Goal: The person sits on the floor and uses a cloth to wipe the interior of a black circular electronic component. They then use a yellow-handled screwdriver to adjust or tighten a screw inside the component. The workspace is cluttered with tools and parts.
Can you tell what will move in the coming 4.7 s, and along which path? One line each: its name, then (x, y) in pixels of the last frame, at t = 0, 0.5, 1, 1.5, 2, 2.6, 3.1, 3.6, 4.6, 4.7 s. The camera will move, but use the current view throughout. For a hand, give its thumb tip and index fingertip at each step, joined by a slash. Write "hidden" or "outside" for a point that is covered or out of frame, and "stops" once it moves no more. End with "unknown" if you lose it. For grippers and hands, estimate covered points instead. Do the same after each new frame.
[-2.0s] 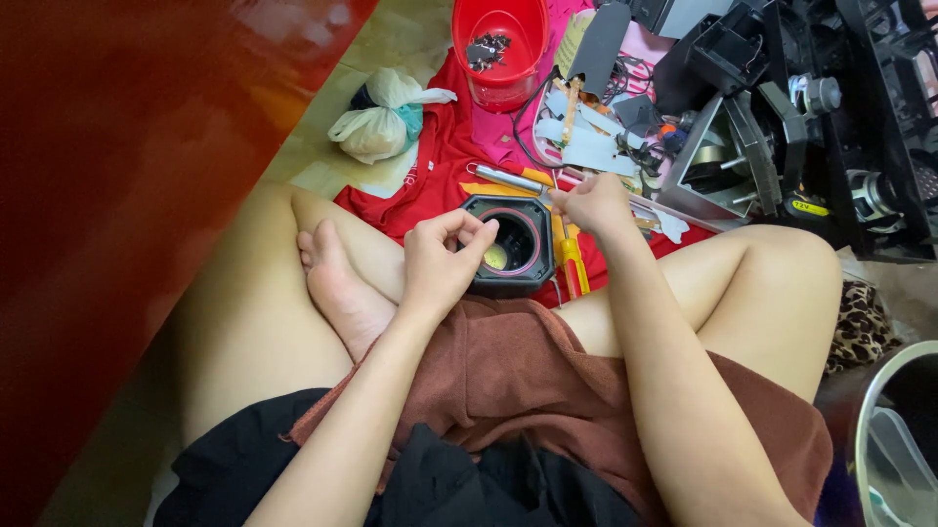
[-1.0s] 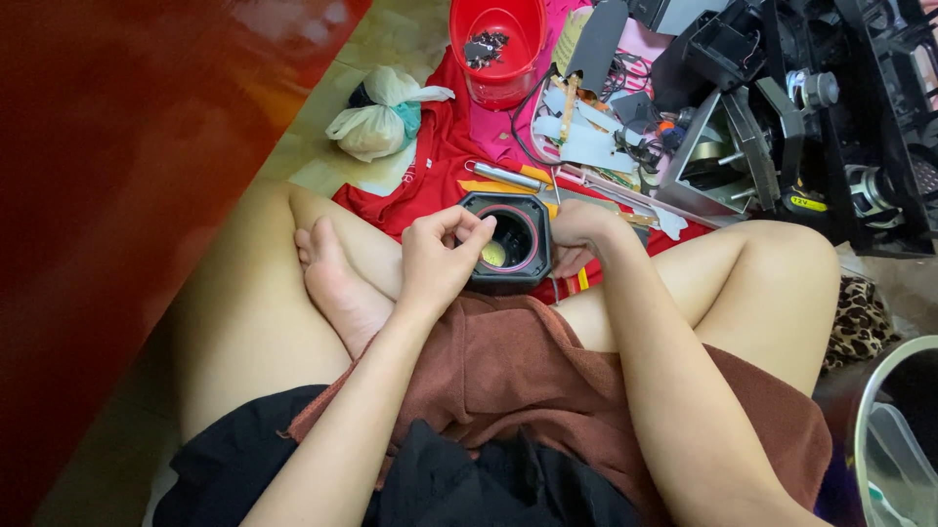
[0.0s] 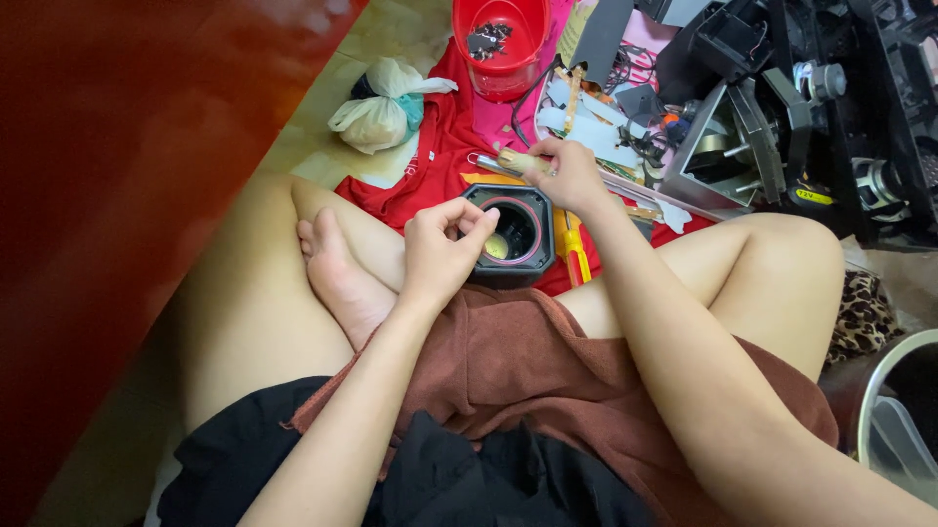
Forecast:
yellow-handled screwdriver: (572, 240) (572, 240) (572, 240) (565, 232) (562, 232) (574, 223) (574, 216) (558, 217) (554, 205) (554, 203)
small screwdriver with translucent beige handle: (525, 164) (501, 173) (493, 178) stops
right hand: (527, 174)/(529, 156) (503, 185)/(507, 165) (603, 222)/(606, 231) (568, 257)/(583, 251) (567, 246)/(582, 246) (576, 239)/(593, 230) (579, 235)/(599, 220) (556, 234)/(573, 224) (549, 219)/(563, 214) (548, 220)/(561, 216)

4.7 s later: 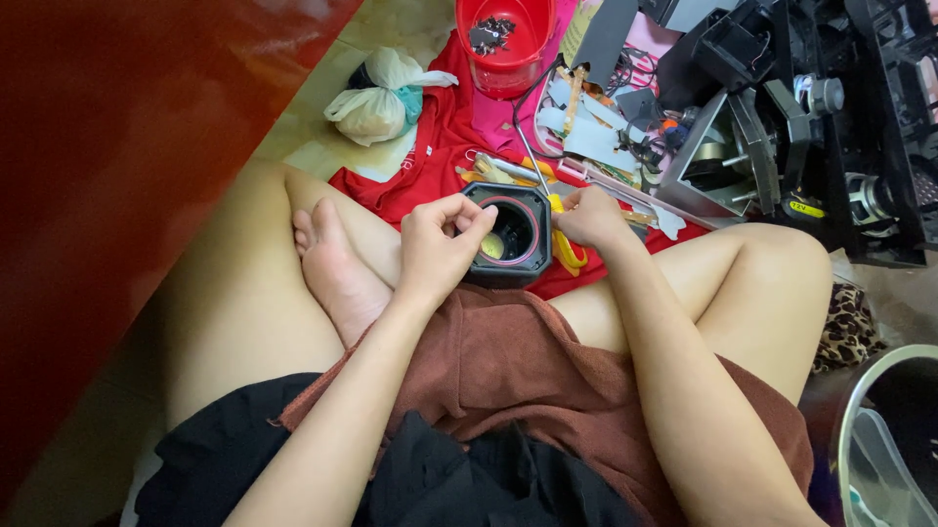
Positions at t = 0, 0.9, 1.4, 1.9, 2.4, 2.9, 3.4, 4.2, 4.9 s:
left hand: (489, 212)/(487, 226) (544, 257)/(501, 169) (541, 282)/(502, 174) (530, 300)/(500, 181) (522, 296)/(494, 180) (518, 292)/(495, 181) (521, 288)/(494, 183) (521, 279)/(480, 176) (525, 279)/(482, 175)
right hand: (547, 219)/(559, 216) (549, 204)/(556, 200) stops

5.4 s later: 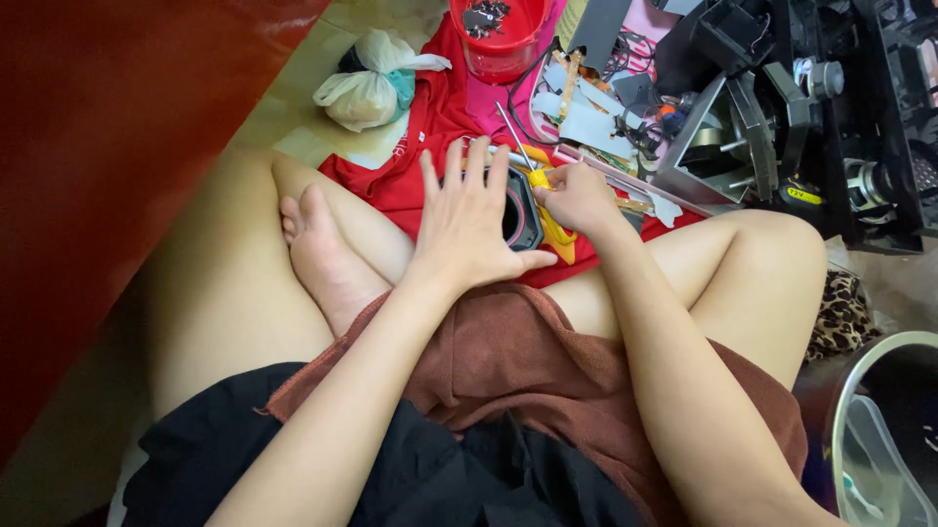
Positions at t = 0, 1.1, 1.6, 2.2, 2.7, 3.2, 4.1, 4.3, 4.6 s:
black octagonal speaker housing: (501, 212) (500, 213) (502, 218) (502, 216) (500, 212) (470, 198) stops
yellow-handled screwdriver: (538, 179) (547, 167) (550, 131) (571, 113) (582, 114) (582, 112) (628, 144) (624, 151) (619, 160)
left hand: (546, 262)/(502, 146) (540, 258)/(515, 162) (543, 257)/(517, 163) (549, 262)/(515, 154) (502, 253)/(498, 156) (488, 244)/(468, 136) (495, 238)/(471, 138) stops
right hand: (536, 192)/(550, 185) (549, 167)/(553, 174) (570, 128)/(574, 132) (594, 114)/(597, 118) (604, 117)/(610, 118) (607, 117)/(611, 114) (655, 127)/(670, 135) (647, 131)/(662, 137) (643, 140)/(660, 140)

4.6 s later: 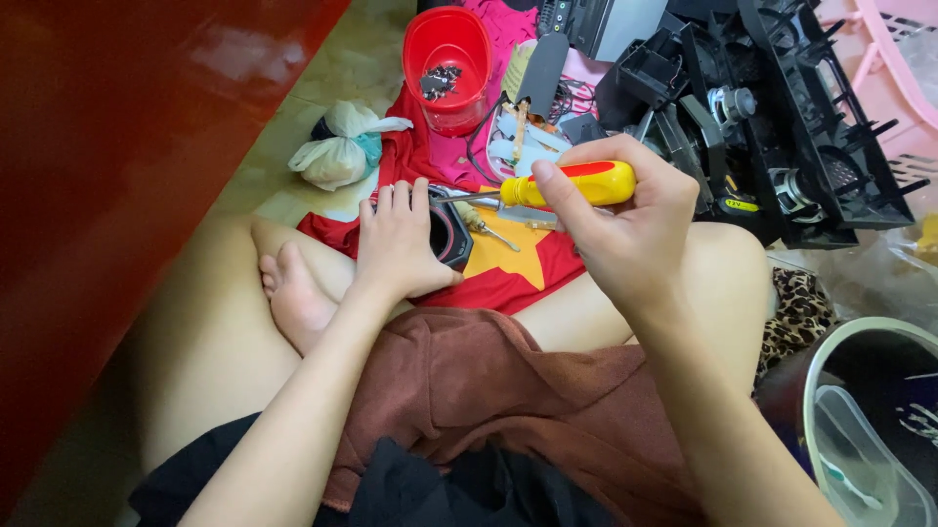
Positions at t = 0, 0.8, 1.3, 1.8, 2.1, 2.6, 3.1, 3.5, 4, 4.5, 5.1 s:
black octagonal speaker housing: (429, 233) (431, 232) (427, 238) (426, 240) (429, 240) (383, 239) stops
yellow-handled screwdriver: (531, 190) (521, 211) (486, 196) (483, 190) (495, 192) (484, 196) (488, 192) (480, 193) (484, 187) (480, 195) (481, 188)
left hand: (454, 274)/(417, 180) (454, 272)/(418, 179) (451, 274)/(418, 183) (446, 271)/(418, 186) (450, 278)/(419, 189) (493, 229)/(483, 199) (498, 225)/(481, 184) (490, 217)/(479, 177) (498, 218)/(472, 189) (482, 227)/(477, 199) (495, 218)/(468, 194)
right hand: (548, 171)/(562, 170) (524, 174)/(547, 191) (467, 169)/(500, 167) (465, 162)/(499, 161) (481, 214)/(497, 184) (523, 208)/(492, 192) (469, 197)/(511, 174) (495, 224)/(481, 187) (456, 176)/(522, 165) (497, 205)/(481, 191) (485, 208)/(491, 171)

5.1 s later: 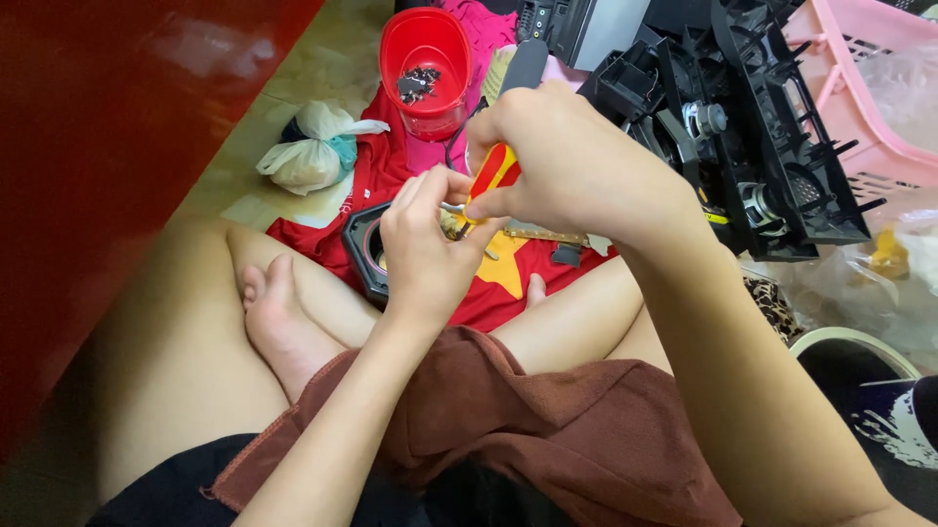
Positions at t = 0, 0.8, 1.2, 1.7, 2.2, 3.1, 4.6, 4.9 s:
left hand: (497, 221)/(472, 197) (497, 225)/(472, 203) (495, 232)/(476, 196) (478, 221)/(448, 180) (482, 219)/(462, 189) (496, 221)/(468, 187) (486, 227)/(471, 186) (494, 227)/(473, 187)
right hand: (489, 212)/(497, 173) (468, 193)/(522, 159) (507, 217)/(478, 192) (448, 180)/(521, 163) (505, 221)/(473, 179) (457, 183)/(529, 161) (512, 207)/(487, 175) (482, 206)/(487, 169)

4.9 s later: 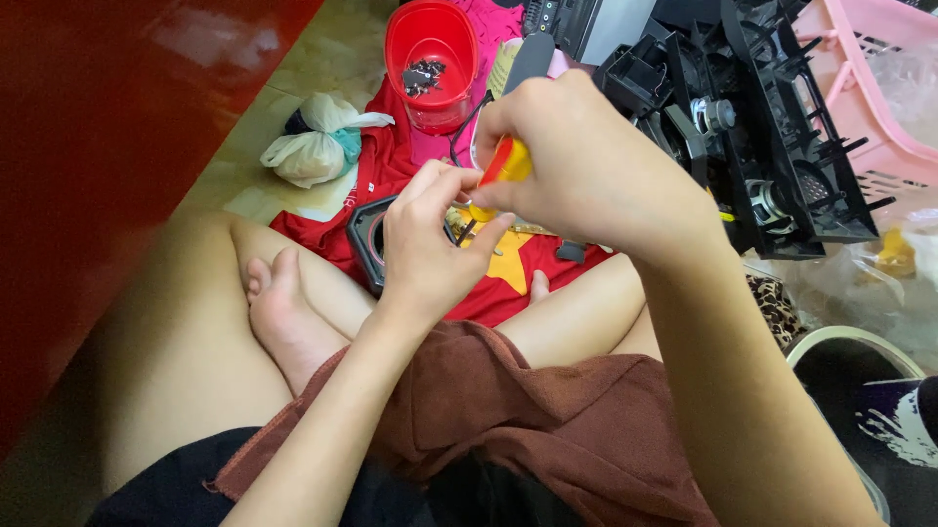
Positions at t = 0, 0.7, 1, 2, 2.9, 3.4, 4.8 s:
black octagonal speaker housing: (391, 244) (391, 244) (391, 244) (391, 244) (391, 244) (391, 244) (401, 226)
yellow-handled screwdriver: (491, 187) (496, 187) (496, 184) (495, 182) (498, 195) (482, 178) (519, 197)
left hand: (503, 223)/(482, 183) (497, 223)/(481, 191) (498, 222)/(483, 182) (500, 213)/(483, 183) (499, 228)/(490, 186) (489, 218)/(475, 178) (461, 254)/(457, 244)
right hand: (492, 201)/(497, 164) (488, 189)/(493, 154) (503, 197)/(494, 150) (478, 181)/(496, 129) (493, 186)/(491, 137) (495, 187)/(481, 109) (478, 199)/(472, 202)

